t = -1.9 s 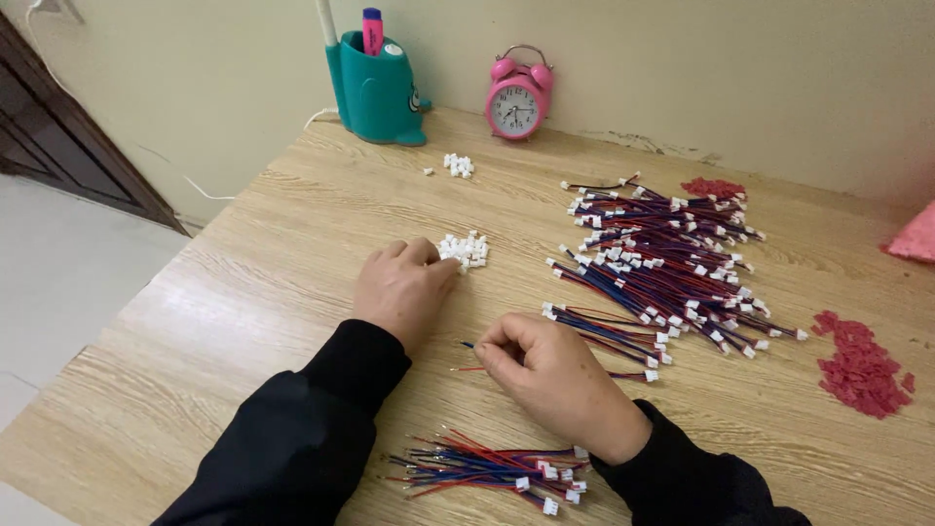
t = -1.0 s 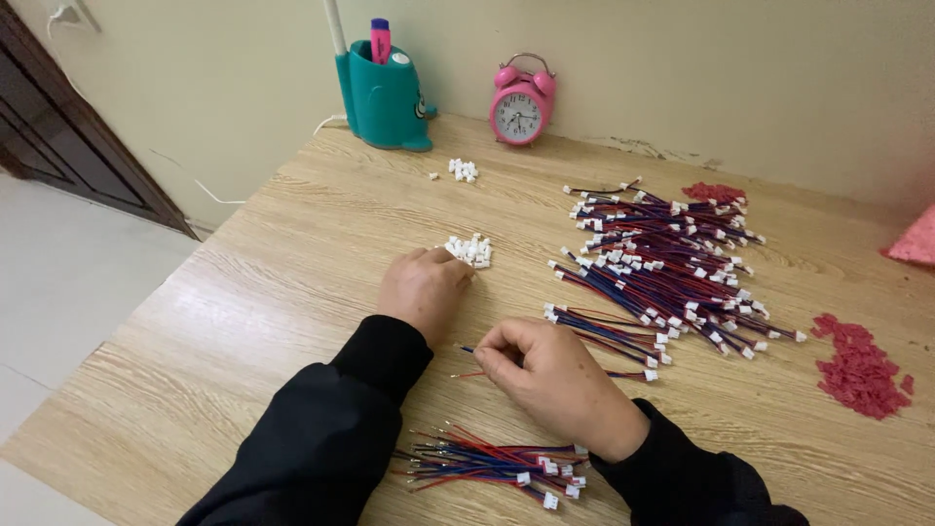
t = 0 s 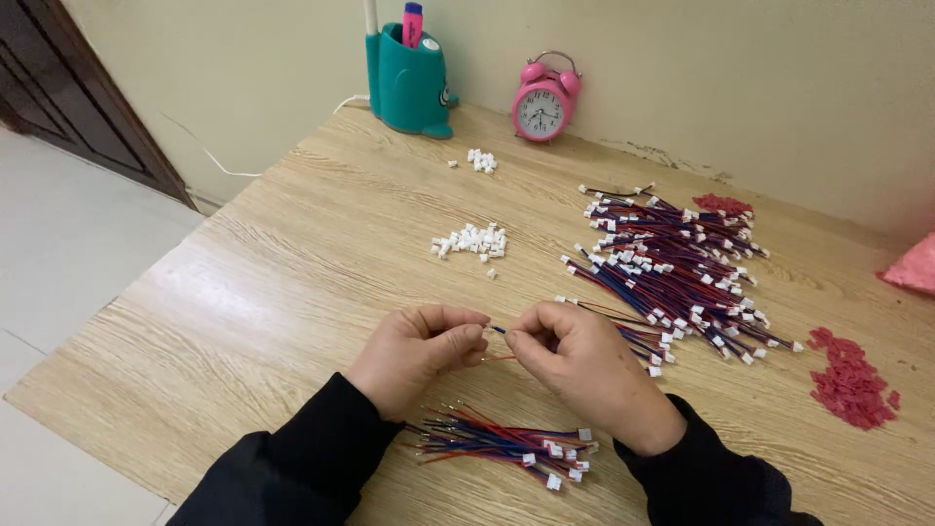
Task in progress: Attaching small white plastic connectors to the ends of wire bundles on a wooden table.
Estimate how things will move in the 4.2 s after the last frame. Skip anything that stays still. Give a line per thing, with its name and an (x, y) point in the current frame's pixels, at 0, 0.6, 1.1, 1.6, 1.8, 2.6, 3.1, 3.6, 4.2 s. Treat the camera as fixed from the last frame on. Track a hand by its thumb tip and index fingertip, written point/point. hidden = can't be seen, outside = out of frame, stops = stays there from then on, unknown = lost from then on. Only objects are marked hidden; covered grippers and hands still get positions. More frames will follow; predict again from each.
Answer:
small white plastic connector: hidden hidden (476, 328) (480, 334) (482, 335) (485, 345) (488, 334) (476, 325) (480, 326)
right hand: (511, 337)/(513, 354) (516, 331)/(514, 348) (508, 342)/(511, 359) (508, 345)/(505, 351) (509, 346)/(506, 351) (499, 349)/(501, 358) (508, 342)/(505, 349) (501, 339)/(488, 329) (504, 336)/(509, 342)

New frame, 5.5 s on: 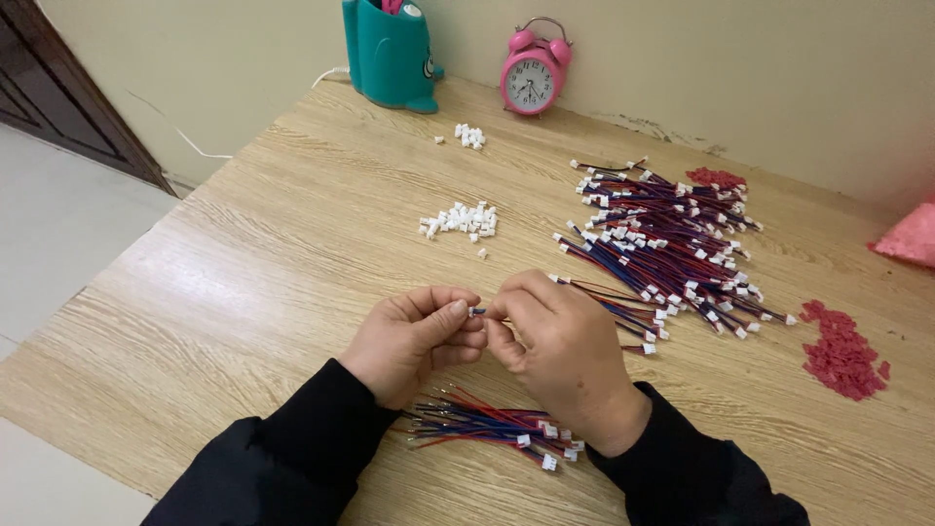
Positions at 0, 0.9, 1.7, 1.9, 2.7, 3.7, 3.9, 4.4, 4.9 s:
red and blue wire pair with white plug: (548, 329) (592, 377) (592, 377) (592, 377) (592, 377) hidden hidden hidden hidden
small white plastic connector: (472, 311) (535, 325) (535, 325) (535, 325) (535, 325) hidden hidden hidden hidden
red and blue wire pair with white plug: hidden hidden hidden hidden (507, 387) (533, 343) (541, 329) (532, 332) (545, 335)
left hand: (463, 309)/(474, 303) (476, 279)/(493, 254) (487, 437)/(485, 415) (485, 439)/(486, 418) (535, 391)/(526, 392) (478, 328)/(479, 342) (459, 301)/(468, 312) (477, 323)/(477, 330) (479, 322)/(474, 327)
right hand: (498, 311)/(500, 321) (548, 388)/(543, 379) (511, 451)/(525, 428) (514, 441)/(528, 438) (551, 398)/(543, 399) (498, 336)/(516, 358) (509, 325)/(522, 349) (502, 326)/(513, 349) (496, 328)/(490, 336)

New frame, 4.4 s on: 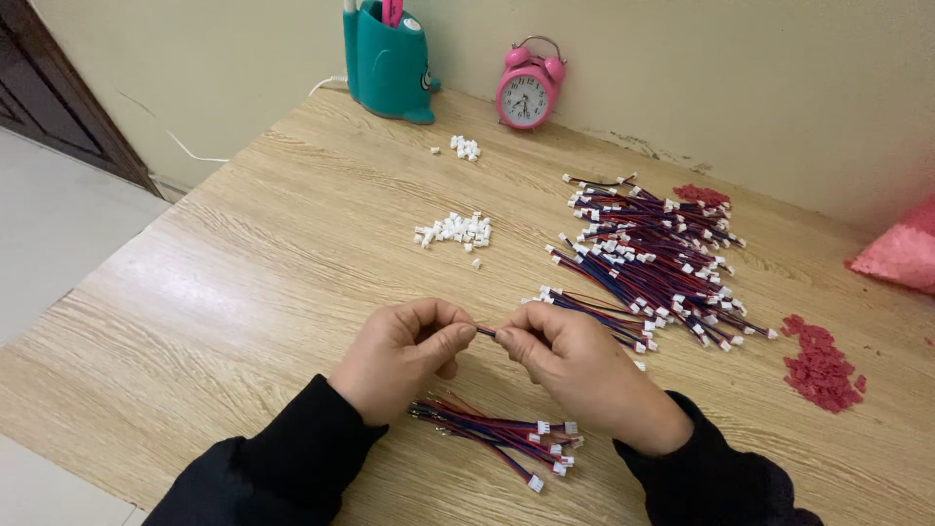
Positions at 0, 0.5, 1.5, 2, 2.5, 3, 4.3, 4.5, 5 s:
red and blue wire pair with white plug: (526, 340) (539, 344) (555, 334) (545, 347) (541, 348) (542, 350) stops
small white plastic connector: hidden hidden hidden (471, 324) (475, 329) (474, 331) (479, 340) stops
left hand: (472, 331)/(471, 338) (474, 330)/(469, 335) (474, 288)/(475, 288) (462, 320)/(479, 317) (465, 325)/(482, 323) (466, 327)/(483, 323) (468, 336)/(479, 331) (472, 335)/(483, 330) (476, 342)/(486, 335)
right hand: (497, 334)/(506, 357) (490, 336)/(484, 344) (512, 324)/(516, 338) (509, 338)/(519, 358) (505, 340)/(512, 358) (504, 340)/(512, 363) (504, 348)/(512, 359) stops

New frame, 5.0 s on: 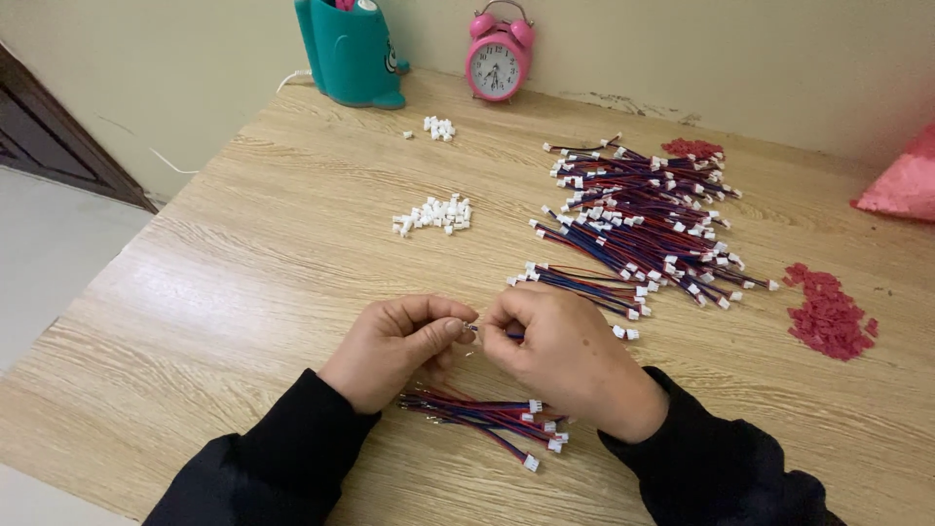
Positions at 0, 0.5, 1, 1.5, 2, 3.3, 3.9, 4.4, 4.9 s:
red and blue wire pair with white plug: (526, 336) (525, 327) (526, 330) (526, 326) (524, 329) (510, 315) (515, 308) (514, 316) (514, 319)
small white plastic connector: (467, 327) (464, 316) (465, 321) (463, 316) (466, 319) (446, 294) (444, 293) (453, 300) (459, 306)
left hand: (462, 327)/(472, 319) (455, 315)/(463, 308) (458, 321)/(466, 314) (452, 314)/(461, 307) (463, 318)/(468, 315) (439, 292)/(441, 294) (438, 288)/(438, 291) (446, 296)/(450, 295) (447, 304)/(447, 286)
right hand: (483, 333)/(494, 342) (480, 323)/(481, 330) (478, 329)/(482, 336) (478, 327)/(478, 331) (476, 325)/(476, 333) (458, 312)/(461, 310) (471, 301)/(479, 301) (478, 307)/(482, 310) (466, 310)/(478, 316)

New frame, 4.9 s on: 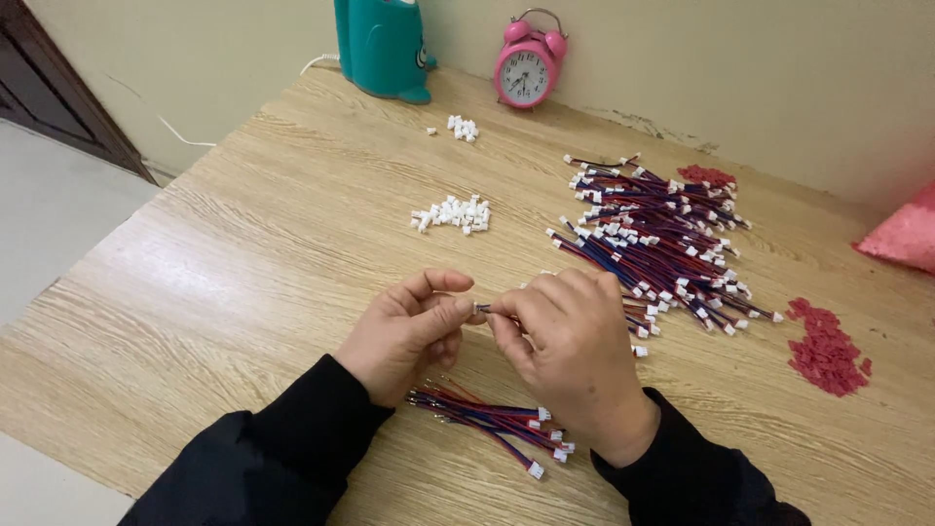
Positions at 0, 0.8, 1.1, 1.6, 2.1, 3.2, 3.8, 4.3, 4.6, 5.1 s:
red and blue wire pair with white plug: (535, 326) (534, 321) (536, 323) (536, 326) (538, 328) (542, 328) (545, 328) (544, 330) (544, 328) (570, 340)
small white plastic connector: (476, 307) (466, 299) hidden hidden hidden (470, 309) (472, 309) (473, 311) (478, 309) (531, 322)
left hand: (466, 304)/(466, 286) (461, 296)/(463, 283) (457, 293)/(452, 284) (463, 297)/(456, 289) (466, 305)/(461, 292) (464, 303)/(474, 297) (464, 303)/(474, 298) (467, 308)/(475, 302) (471, 308)/(479, 300) (485, 391)/(486, 352)
right hand: (490, 312)/(502, 319) (494, 310)/(500, 317) (498, 318)/(493, 316) (495, 343)/(479, 322) (476, 333)/(482, 333) (498, 305)/(503, 322) (499, 306)/(507, 325) (497, 310)/(503, 325) (487, 313)/(495, 321) (552, 321)/(550, 318)

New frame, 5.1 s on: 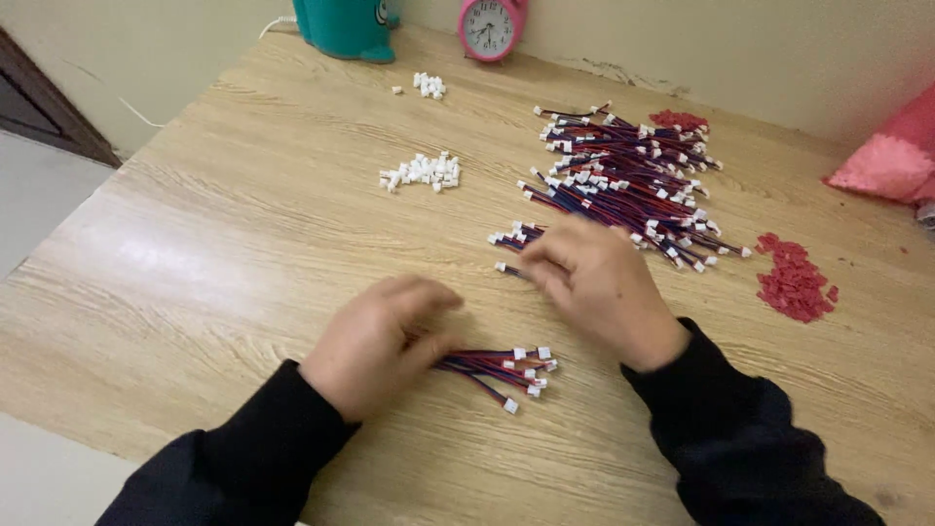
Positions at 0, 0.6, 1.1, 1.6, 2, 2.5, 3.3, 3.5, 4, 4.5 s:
red and blue wire pair with white plug: hidden (468, 329) (536, 197) (502, 237) (470, 255) (513, 243) (505, 241) (507, 242) (505, 254) (520, 251)
small bunch of double-plugged wires: (529, 238) (529, 238) (601, 188) (610, 186) stops
left hand: (462, 337)/(461, 300) (436, 385)/(431, 323) (468, 290)/(465, 237) (509, 248)/(511, 220) (495, 259)/(505, 257) (455, 250)/(463, 255) (461, 236)/(468, 238) (470, 247)/(470, 245) (466, 245)/(464, 246) (443, 212)/(440, 206)
right hand: (524, 266)/(522, 263) (517, 329)/(523, 324) (570, 218)/(571, 214) (521, 241)/(523, 243) (505, 255)/(500, 239) (558, 221)/(554, 206) (498, 233)/(492, 244) (493, 230)/(490, 242) (491, 229)/(479, 228) (492, 241)/(485, 248)

